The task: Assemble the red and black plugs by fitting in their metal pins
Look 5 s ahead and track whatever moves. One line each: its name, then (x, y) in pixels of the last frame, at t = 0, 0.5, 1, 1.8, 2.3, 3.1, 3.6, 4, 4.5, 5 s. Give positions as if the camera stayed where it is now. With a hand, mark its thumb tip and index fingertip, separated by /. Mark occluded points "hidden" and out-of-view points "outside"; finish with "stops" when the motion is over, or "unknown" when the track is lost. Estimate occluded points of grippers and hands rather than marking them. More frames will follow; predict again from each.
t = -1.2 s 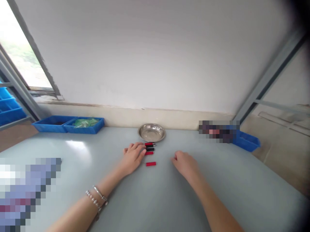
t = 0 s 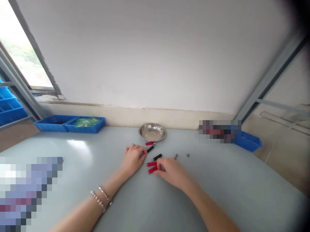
red plug: (152, 164) (152, 163) (152, 158) (151, 154) stops
red plug: (153, 169) (152, 166) (152, 161) (152, 157) stops
black plug: (151, 148) (150, 146) (152, 148) (153, 148) (156, 152) (155, 153) (155, 155) (153, 155) (155, 155) (154, 162)
black plug: (157, 157) (154, 158) (154, 155) (154, 150) (155, 147) stops
small metal pin: (155, 145) (155, 144) (158, 146) (161, 147) hidden hidden hidden (161, 154) (173, 152) (182, 151)
left hand: (145, 154)/(146, 156) (143, 151)/(144, 151) (144, 152)/(146, 153) (145, 151)/(145, 152) (149, 156)/(150, 154) (150, 155)/(147, 164) (150, 154)/(145, 166) (150, 153)/(139, 164) (151, 153)/(144, 167) (151, 162)/(147, 169)
right hand: (158, 171)/(159, 172) (153, 167)/(154, 158) (155, 162)/(154, 156) (163, 146)/(163, 154) (162, 146)/(165, 158) (161, 148)/(164, 160) (160, 149)/(165, 160) (159, 155)/(162, 158) (161, 152)/(165, 157) (181, 153)/(180, 154)

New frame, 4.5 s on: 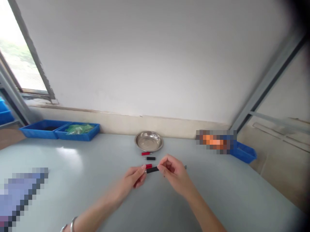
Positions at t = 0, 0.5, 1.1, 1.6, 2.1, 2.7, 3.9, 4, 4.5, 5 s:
red plug: (145, 153) (145, 153) (145, 153) (144, 155) (154, 167) (154, 168) (151, 169) (151, 169) (150, 168) (147, 180)
black plug: (152, 169) (150, 178) stops
small metal pin: (171, 166) (180, 164) (181, 169) hidden hidden hidden hidden hidden hidden hidden
small metal pin: (151, 153) (151, 153) (151, 153) (150, 154) hidden hidden hidden hidden (160, 165) (165, 162)
left hand: (148, 167)/(139, 182) (147, 176)/(143, 184) (137, 158)/(138, 155) (137, 156)/(137, 159) (148, 171)/(148, 172) (146, 171)/(146, 176) (148, 163)/(141, 181) (148, 163)/(141, 181) (146, 164)/(137, 180) (141, 183)/(140, 187)
right hand: (158, 166)/(162, 171) (178, 166)/(177, 167) (182, 173)/(180, 172) (170, 167)/(173, 168) (159, 161)/(163, 174) (159, 161)/(165, 173) (156, 168)/(158, 168) (157, 166)/(159, 169) (159, 166)/(159, 168) (164, 164)/(163, 166)

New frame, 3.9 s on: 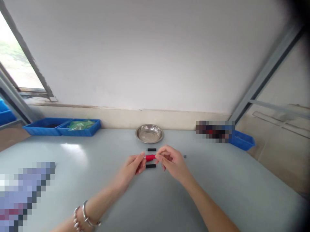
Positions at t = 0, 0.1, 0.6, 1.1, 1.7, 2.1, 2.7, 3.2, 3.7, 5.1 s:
red plug: (151, 157) (151, 157) (150, 157) (148, 168) (148, 166) hidden hidden hidden hidden (151, 166)
small metal pin: hidden hidden (160, 154) (165, 152) (163, 157) (173, 159) (173, 159) (173, 159) (173, 159) (166, 161)
left hand: (148, 153)/(142, 169) (148, 153)/(142, 169) (146, 154)/(139, 168) (142, 172)/(142, 175) (146, 169)/(146, 168) (149, 174)/(151, 175) (150, 175)/(154, 173) (148, 173)/(152, 166) (149, 172)/(158, 159) (149, 166)/(147, 165)
right hand: (156, 157)/(158, 157) (157, 155)/(159, 158) (159, 155)/(159, 157) (164, 153)/(163, 155) (161, 159)/(159, 161) (154, 169)/(152, 172) (155, 169)/(151, 171) (152, 168)/(149, 169) (152, 167)/(146, 169) (167, 164)/(163, 165)

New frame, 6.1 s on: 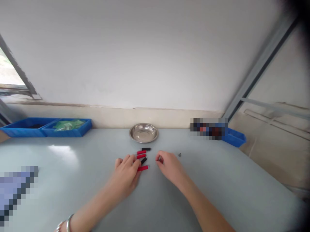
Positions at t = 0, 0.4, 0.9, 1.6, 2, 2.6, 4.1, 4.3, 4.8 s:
red plug: (143, 168) (144, 162) (143, 159) (145, 159) stops
small metal pin: (159, 159) (153, 157) (152, 156) hidden hidden hidden hidden hidden hidden
left hand: (139, 169)/(140, 171) (140, 164)/(143, 163) (139, 161)/(143, 160) (139, 163)/(142, 161) (138, 162)/(138, 160) (138, 159)/(139, 166) (138, 160)/(138, 169) stops
right hand: (159, 162)/(156, 163) (151, 158)/(150, 159) (150, 158)/(149, 157) (149, 155)/(150, 158) (152, 152)/(152, 155) stops

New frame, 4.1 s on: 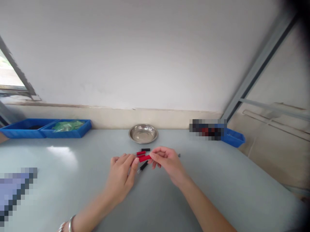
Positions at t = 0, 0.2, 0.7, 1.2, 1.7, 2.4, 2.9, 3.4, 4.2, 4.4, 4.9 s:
left hand: (137, 161)/(137, 170) (138, 160)/(137, 170) (138, 160)/(136, 171) (138, 160)/(137, 171) (138, 161)/(138, 169) (138, 161)/(139, 166) stops
right hand: (150, 153)/(151, 156) (150, 154)/(151, 157) (150, 153)/(150, 157) (150, 151)/(150, 159) (151, 151)/(156, 167) (152, 152)/(154, 172) (150, 153)/(154, 165) (150, 154)/(153, 165) (152, 151)/(154, 167) (153, 150)/(153, 161) (151, 152)/(152, 162)

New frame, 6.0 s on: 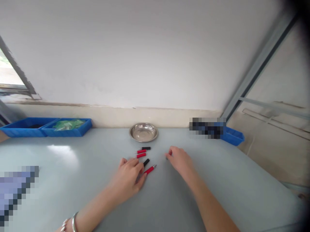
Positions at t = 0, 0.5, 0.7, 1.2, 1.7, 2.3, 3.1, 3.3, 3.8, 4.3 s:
black plug: (146, 162) (146, 162) (144, 162) (147, 156) stops
left hand: (145, 172)/(142, 176) (140, 168)/(138, 169) (139, 167)/(137, 170) (139, 161)/(139, 164) (139, 160)/(140, 164) (139, 160)/(141, 164) (139, 156)/(139, 166) stops
right hand: (168, 154)/(170, 157) (168, 157)/(168, 158) (168, 158)/(168, 158) (156, 152)/(156, 154) (154, 151)/(154, 154) (153, 154)/(153, 154) (153, 156)/(153, 155) (153, 155)/(152, 155) (152, 153)/(155, 159) (153, 151)/(160, 165)

